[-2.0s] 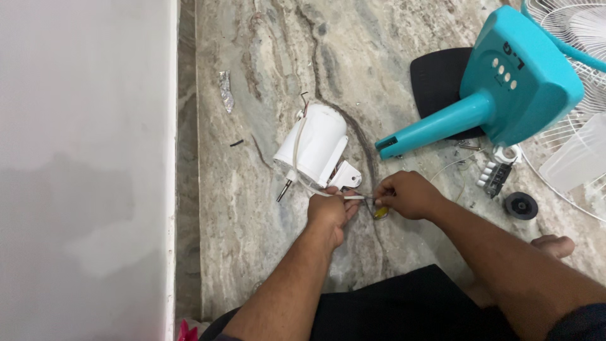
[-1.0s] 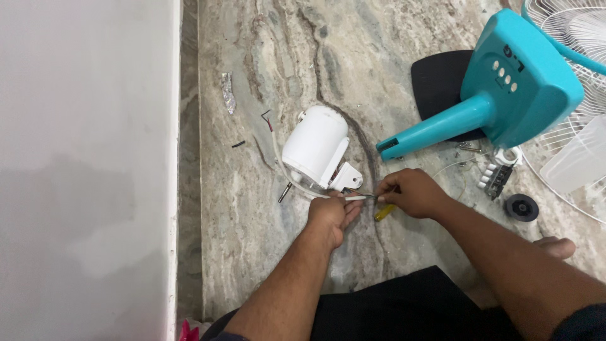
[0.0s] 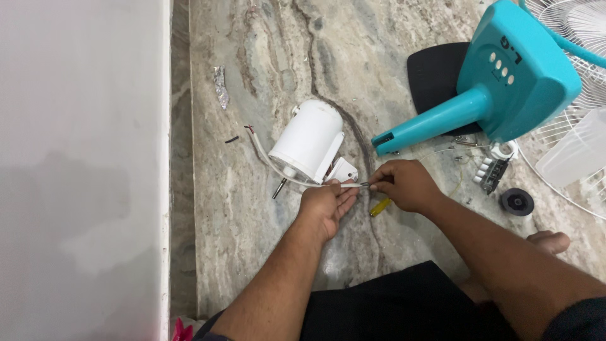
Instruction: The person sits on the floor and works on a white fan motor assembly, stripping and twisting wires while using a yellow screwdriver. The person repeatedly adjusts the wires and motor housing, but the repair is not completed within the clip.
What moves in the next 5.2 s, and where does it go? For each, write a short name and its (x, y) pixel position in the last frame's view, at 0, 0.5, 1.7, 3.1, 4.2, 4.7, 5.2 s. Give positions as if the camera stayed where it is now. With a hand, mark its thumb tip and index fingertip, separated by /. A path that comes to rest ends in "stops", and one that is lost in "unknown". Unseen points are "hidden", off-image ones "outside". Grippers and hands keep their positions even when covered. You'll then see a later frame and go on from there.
left hand: (340, 185)/(344, 181) (339, 186)/(344, 183) (337, 189)/(341, 187) (338, 198)/(327, 192) (352, 205)/(334, 196) stops
right hand: (374, 189)/(373, 184) (375, 191)/(373, 180) (366, 196)/(367, 193) (361, 196)/(361, 202) (357, 196)/(358, 204) (359, 196)/(356, 199) (366, 193)/(365, 191)

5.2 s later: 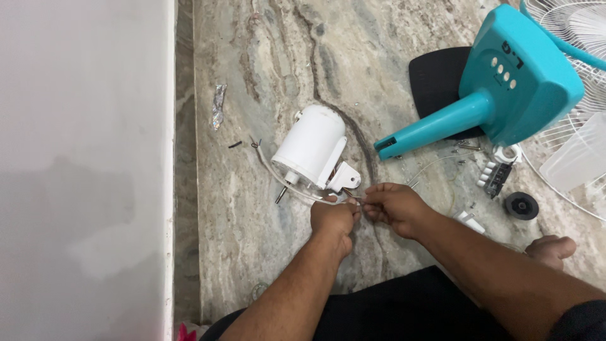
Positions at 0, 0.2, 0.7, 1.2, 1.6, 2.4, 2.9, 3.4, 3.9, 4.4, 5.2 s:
white sleeved motor cable: (297, 192) (297, 192) (302, 187) (310, 198) (305, 191) (300, 206) (302, 208) (300, 212) (298, 227) (286, 228) (277, 241)
thin pale yellow wire: (432, 162) (432, 162) (432, 162) (432, 162) (432, 162) (432, 162) (432, 162) (432, 162) (375, 197) (385, 197) (383, 184)
left hand: (355, 202)/(337, 197) (355, 203)/(337, 197) (355, 198)/(347, 196) (248, 153)/(260, 147) (248, 162)/(260, 156) (229, 183)/(232, 176) (231, 193)/(233, 191) (226, 195)/(227, 194) (237, 169)/(211, 176) (352, 218)/(337, 211) (346, 219)/(342, 206)
right hand: (369, 195)/(367, 193) (365, 198)/(369, 195) (368, 198)/(369, 196) (372, 190)/(371, 192) (363, 193)/(360, 199) (357, 197)/(352, 199) (355, 211)/(361, 212) (357, 215)/(354, 203) (382, 184)/(384, 178) (388, 200)/(391, 192) (383, 189)/(387, 184)

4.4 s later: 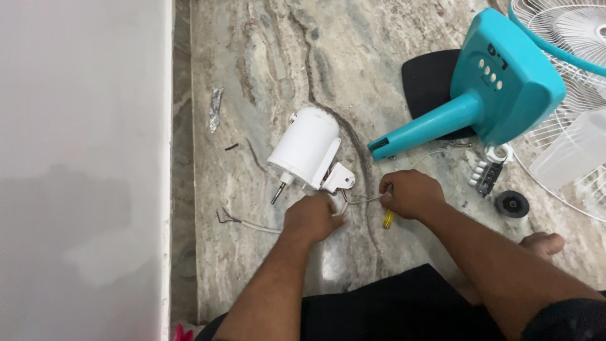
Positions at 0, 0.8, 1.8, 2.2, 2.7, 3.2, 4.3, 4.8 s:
white sleeved motor cable: (282, 231) (274, 244) (267, 246) (267, 248) (270, 248) (269, 248) (271, 246) (274, 243)
thin pale yellow wire: (377, 198) (375, 186) (401, 158) (394, 180) (362, 203) (360, 180) (362, 195) (360, 196)
left hand: (348, 220)/(332, 214) (342, 222)/(338, 209) (335, 226)/(332, 218) (345, 220)/(334, 213) (357, 209)/(355, 208) (357, 212)/(349, 214) (339, 212)/(343, 208) (344, 213)/(346, 211)
right hand: (382, 202)/(385, 194) (377, 191)/(381, 186) (418, 144)/(452, 157) (402, 180)/(400, 178) (370, 215)/(360, 209) (370, 161)/(364, 178) (369, 197)/(367, 194) (364, 198)/(363, 195)

